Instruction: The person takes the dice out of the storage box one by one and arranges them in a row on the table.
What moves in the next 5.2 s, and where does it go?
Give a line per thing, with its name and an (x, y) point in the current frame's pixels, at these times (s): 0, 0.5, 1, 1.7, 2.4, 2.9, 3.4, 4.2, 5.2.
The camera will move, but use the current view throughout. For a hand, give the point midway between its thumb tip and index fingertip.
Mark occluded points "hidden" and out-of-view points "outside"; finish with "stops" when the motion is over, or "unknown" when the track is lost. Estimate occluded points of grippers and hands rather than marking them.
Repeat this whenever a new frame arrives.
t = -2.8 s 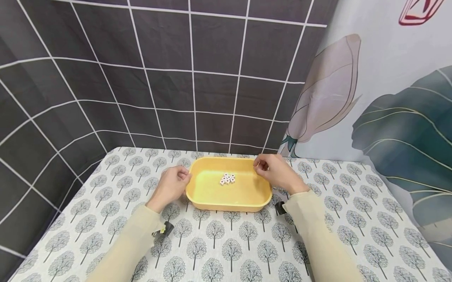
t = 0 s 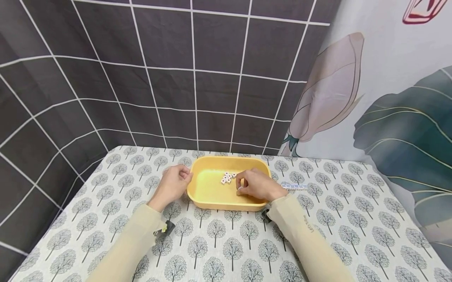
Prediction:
small white die: hidden hidden (252, 176) (271, 164) (290, 165) (304, 169) (310, 180) (309, 186) (309, 186)
right hand: (240, 193) (245, 188) (252, 182) (274, 167) (294, 168) (309, 173) (315, 183) (313, 190) (312, 183)

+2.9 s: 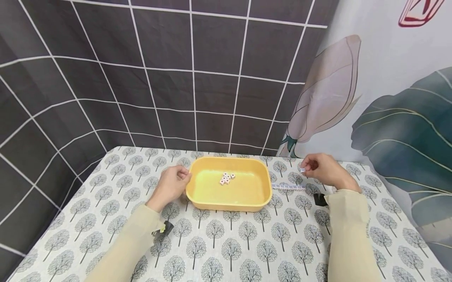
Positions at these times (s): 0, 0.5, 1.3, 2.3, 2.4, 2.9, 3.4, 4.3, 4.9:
small white die: (302, 170) (308, 181) (307, 187) stops
right hand: (307, 174) (313, 184) (311, 190) (310, 184) (308, 181) (295, 171) (270, 166) (234, 183) (230, 187)

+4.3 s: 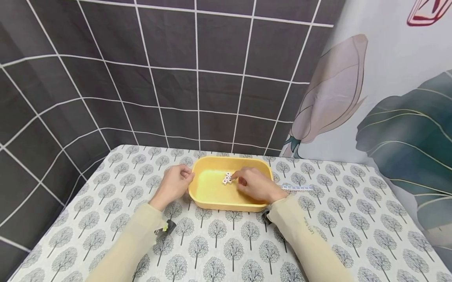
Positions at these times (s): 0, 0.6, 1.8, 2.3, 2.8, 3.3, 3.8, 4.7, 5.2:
small white die: (230, 181) (231, 184) (247, 176) (260, 171) (270, 170) (284, 167) (301, 167) (314, 178) (315, 187)
right hand: (237, 183) (233, 187) (249, 178) (263, 173) (274, 174) (287, 170) (303, 170) (318, 182) (319, 190)

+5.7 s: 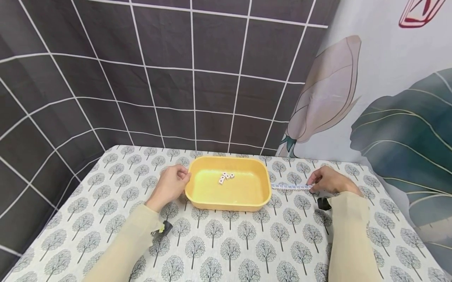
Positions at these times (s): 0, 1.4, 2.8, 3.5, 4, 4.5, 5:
right hand: (313, 191) (314, 185) (260, 168) (233, 182) (226, 185) (233, 191) (238, 193)

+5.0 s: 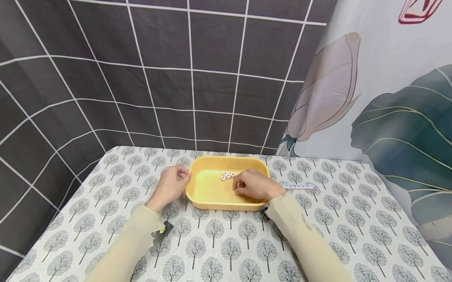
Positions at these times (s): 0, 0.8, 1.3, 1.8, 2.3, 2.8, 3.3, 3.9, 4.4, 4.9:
small white die: hidden (241, 187) (243, 186) (249, 179) (259, 170) (271, 165) (293, 163) (315, 171) (318, 179) (316, 185)
right hand: (238, 193) (240, 190) (247, 189) (250, 183) (260, 172) (274, 169) (297, 166) (318, 174) (323, 182) (321, 189)

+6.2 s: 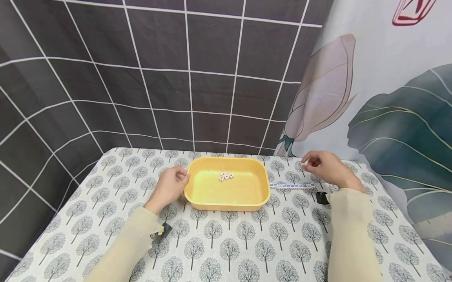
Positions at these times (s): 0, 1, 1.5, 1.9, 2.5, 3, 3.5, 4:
right hand: (306, 167) (259, 163) (240, 163) (234, 170) (236, 179) (234, 182) (235, 183) (239, 183)

